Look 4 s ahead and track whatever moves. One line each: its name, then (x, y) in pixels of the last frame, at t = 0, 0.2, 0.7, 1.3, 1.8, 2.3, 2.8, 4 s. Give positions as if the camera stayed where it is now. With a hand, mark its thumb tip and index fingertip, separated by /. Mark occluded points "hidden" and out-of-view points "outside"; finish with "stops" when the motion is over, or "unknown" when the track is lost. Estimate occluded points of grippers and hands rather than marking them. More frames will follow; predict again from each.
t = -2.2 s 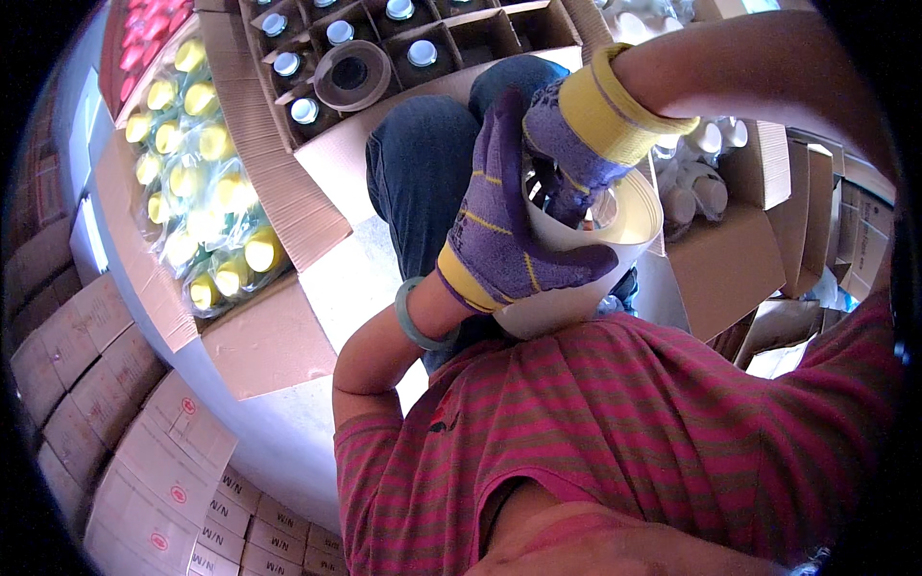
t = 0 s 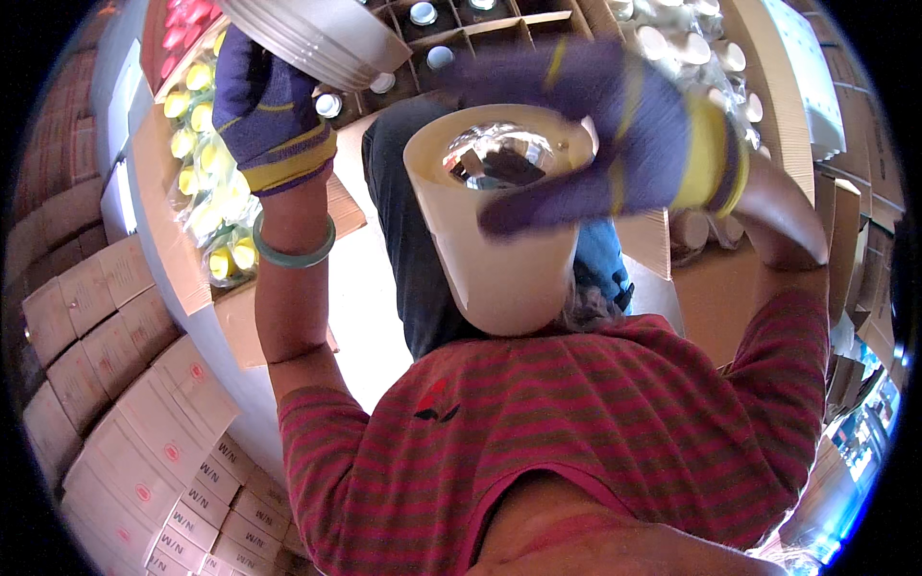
cream vacuum flask body: (501, 230) (501, 236) (611, 119) (686, 106) (664, 206) (648, 207) (655, 219) (615, 230)
brown flask cup cap: hidden hidden (478, 218) (491, 277) hidden hidden hidden hidden
round brown flask base with black center: (320, 32) (376, 43) (349, 104) stops
left hand: (306, 51)/(295, 10) (341, 46)/(315, 14) (422, 229)/(363, 119) (501, 309)/(461, 226) (645, 361)/(605, 208) (660, 353)/(642, 294) (636, 376)/(662, 335) (625, 388)/(642, 189)
right hand: (506, 184)/(442, 86) (498, 234)/(456, 153) (738, 88)/(716, 60) (738, 137)/(716, 100) (728, 142)/(672, 107) (705, 140)/(648, 112) (694, 148)/(643, 119) unknown

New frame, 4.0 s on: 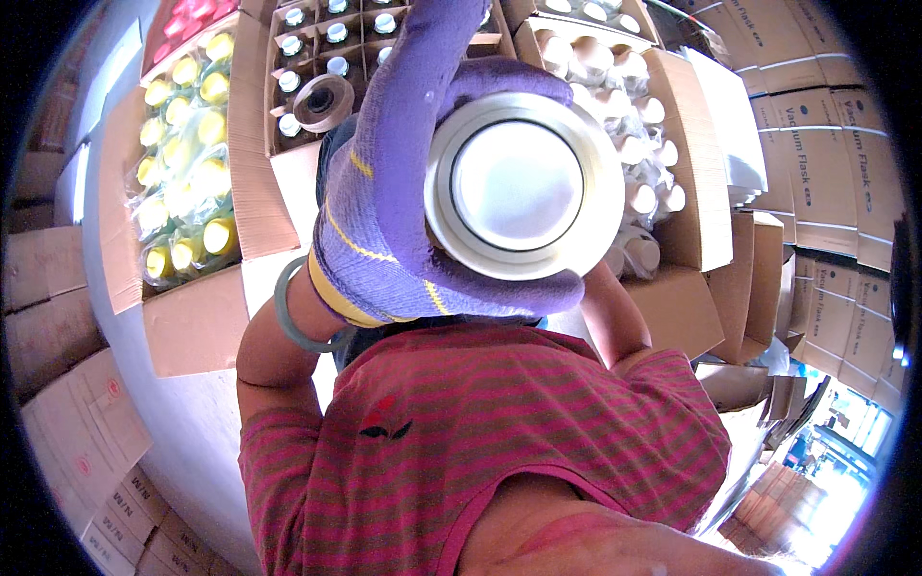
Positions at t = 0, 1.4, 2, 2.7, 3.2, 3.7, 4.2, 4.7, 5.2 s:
cream vacuum flask body: (526, 187) (569, 127) (530, 166) (438, 198) (424, 215) (424, 215) (424, 215) (426, 226) (421, 236)
round brown flask base with black center: (323, 102) (323, 102) (323, 102) (333, 109) (369, 50) (364, 36) (406, 43) (395, 122) (379, 110)
left hand: (545, 293)/(521, 65) (431, 284)/(395, 205) (438, 283)/(395, 222) (337, 112)/(330, 91) (322, 59)/(331, 29) (314, 25)/outside (317, 64)/(333, 43) (336, 99)/(379, 92) (356, 126)/(359, 88)

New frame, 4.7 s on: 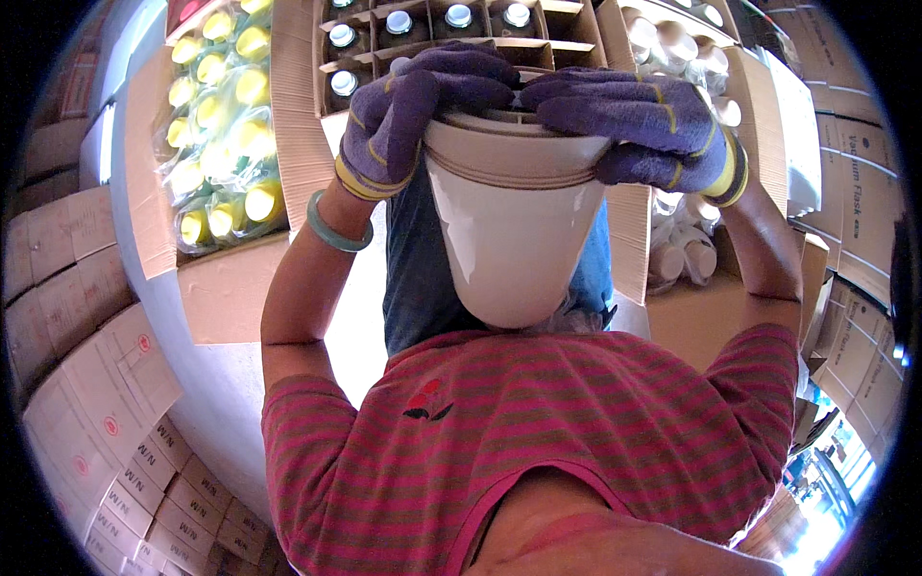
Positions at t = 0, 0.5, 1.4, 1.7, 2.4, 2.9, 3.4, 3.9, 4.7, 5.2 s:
cream vacuum flask body: (514, 233) (507, 242) (484, 228) (472, 228) (500, 221) (502, 239) (501, 232) (494, 230) (545, 291) (532, 333)
round brown flask base with black center: (516, 137) (500, 120) (508, 116) (511, 136) (564, 107) (555, 124) (540, 113) (524, 119) (674, 228) (662, 324)
small metal wrench tool: hidden hidden hidden (725, 177) hidden hidden hidden hidden (650, 132) (629, 268)
left hand: (428, 86)/(480, 80) (447, 117)/(451, 69) (414, 79)/(397, 31) (436, 72)/(425, 28) (450, 84)/(459, 33) (485, 103)/(511, 54) (456, 83)/(469, 44) (429, 68)/(480, 50) (560, 230)/(594, 224) (541, 356)/(593, 298)
right hand: (600, 171)/(559, 115) (609, 193)/(541, 130) (550, 75)/(520, 62) (552, 124)/(508, 108) (593, 93)/(530, 87) (595, 98)/(543, 88) (621, 125)/(549, 91) (607, 94)/(574, 65) (694, 160)/(682, 117) (683, 281)/(654, 244)

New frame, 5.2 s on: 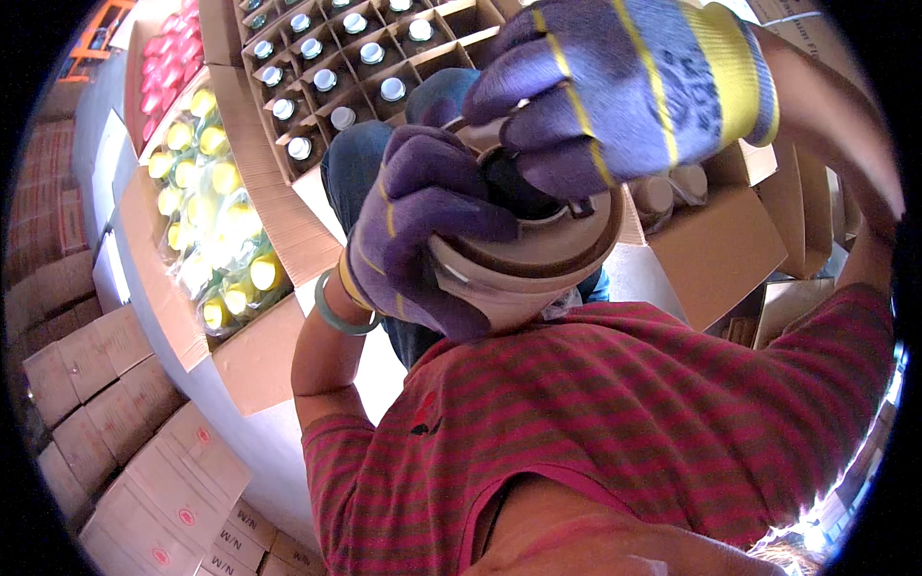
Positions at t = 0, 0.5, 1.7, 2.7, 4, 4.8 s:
cream vacuum flask body: (511, 300) (542, 287) (536, 295) (542, 247) (492, 248) (470, 201)
round brown flask base with black center: (526, 202) (549, 212) (539, 219) (555, 171) (481, 160) (434, 115)
small metal wrench tool: (579, 202) (530, 148) hidden (585, 160) hidden hidden
clear plastic bag: (558, 280) (558, 280) (558, 280) (558, 280) (558, 280) (543, 192)
left hand: (489, 305)/(502, 226) (540, 330)/(543, 252) (498, 315)/(496, 261) (570, 255)/(558, 197) (480, 254)/(445, 184) (408, 186)/(390, 135)
right hand: (586, 170)/(535, 150) (578, 168)/(570, 135) (608, 198)/(571, 175) (525, 129)/(538, 117) (547, 73)/(540, 59) (554, 149)/(546, 152)

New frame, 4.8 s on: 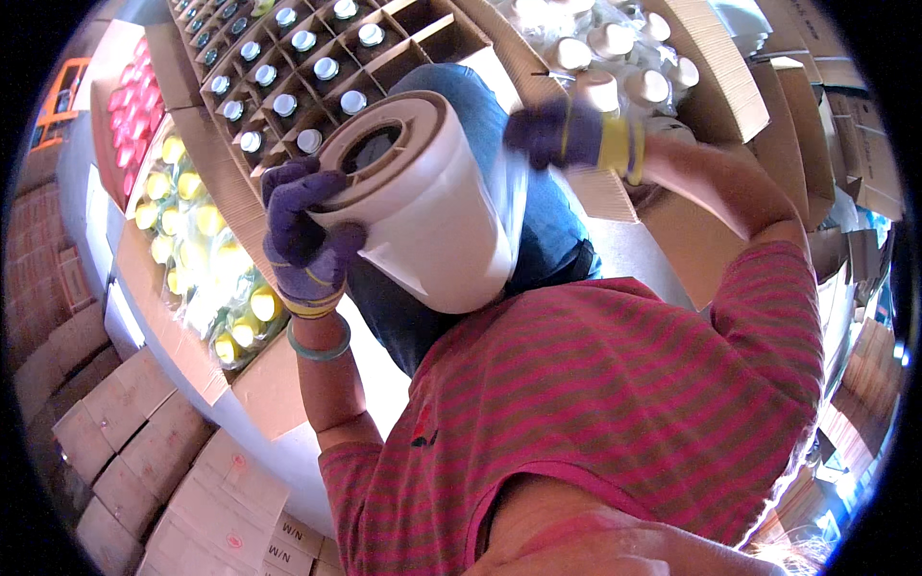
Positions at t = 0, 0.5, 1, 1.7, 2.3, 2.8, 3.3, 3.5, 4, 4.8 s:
cream vacuum flask body: (432, 230) (429, 220) (420, 222) (420, 222) (367, 191) (336, 151) (426, 206) (670, 100) (737, 120) (718, 135)
brown flask cup cap: hidden (477, 306) (471, 308) (471, 308) (445, 297) hidden hidden hidden hidden (727, 135)
round brown flask base with black center: (375, 153) (385, 135) (378, 134) (378, 134) (308, 113) (299, 92) hidden hidden hidden hidden
clear plastic bag: (511, 202) (485, 33) outside (388, 81) (338, 120) (333, 177) (448, 225) (707, 93) (743, 112) (722, 114)
left hand: (367, 229)/(337, 180) (349, 155)/(345, 133) (185, 7)/outside (322, 222)/(314, 204) (445, 314)/(418, 272) (355, 298)/(366, 266) (377, 307)/(360, 282) (329, 270)/(317, 252) (365, 224)/(313, 199) (399, 250)/(367, 191)

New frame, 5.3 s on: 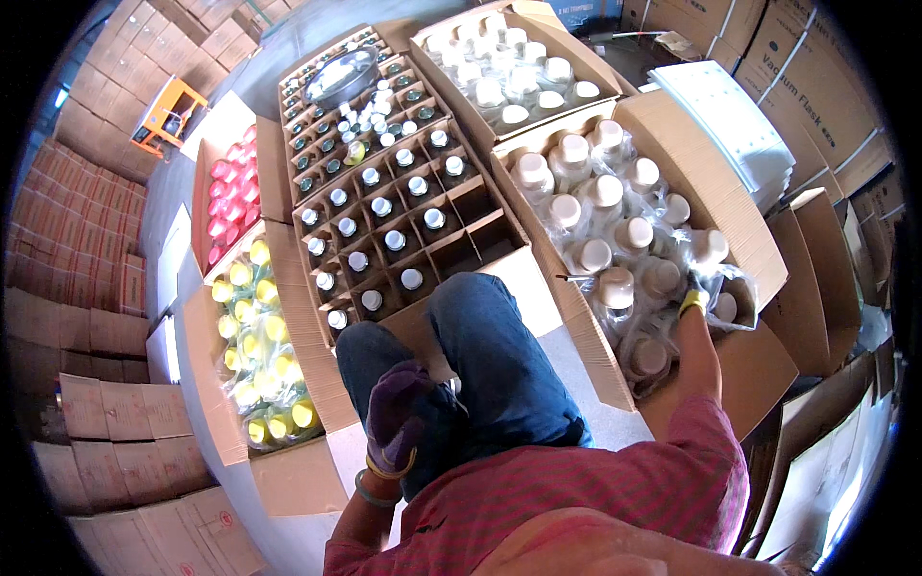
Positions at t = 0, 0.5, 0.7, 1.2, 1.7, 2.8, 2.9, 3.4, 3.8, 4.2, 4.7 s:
cream vacuum flask body: (694, 259) (636, 277) (387, 401) (350, 391) (333, 408) (390, 404) (389, 405) (436, 378) (395, 407) (417, 378) (388, 356)
brown flask cup cap: (709, 246) (684, 222) (358, 383) (313, 357) (302, 424) (381, 440) (378, 444) (410, 466) (365, 485) (453, 396) (441, 452)
clear plastic bag: (691, 264) (634, 301) (415, 418) (386, 403) (404, 413) (367, 360) (365, 360) (376, 339) (370, 336) (399, 368) (343, 288)
left hand: (416, 424)/(408, 374) (452, 405)/(448, 346) (347, 420)/(321, 337) (366, 411)/(323, 349) (403, 424)/(340, 330) (432, 416)/(401, 335) (433, 416)/(402, 336) (421, 420)/(394, 348) (408, 411)/(378, 346) (390, 400)/(372, 373) (317, 297)/(331, 278)
right hand: (689, 271)/(694, 270) (683, 303)/(700, 274) (486, 400)/(496, 370) (418, 405)/(395, 337) (400, 404)/(347, 304) (529, 386)/(453, 328) (531, 387)/(455, 335) (599, 375)/(518, 320) (524, 412)/(448, 408) (513, 360)/(508, 279) (474, 447)/(459, 440)

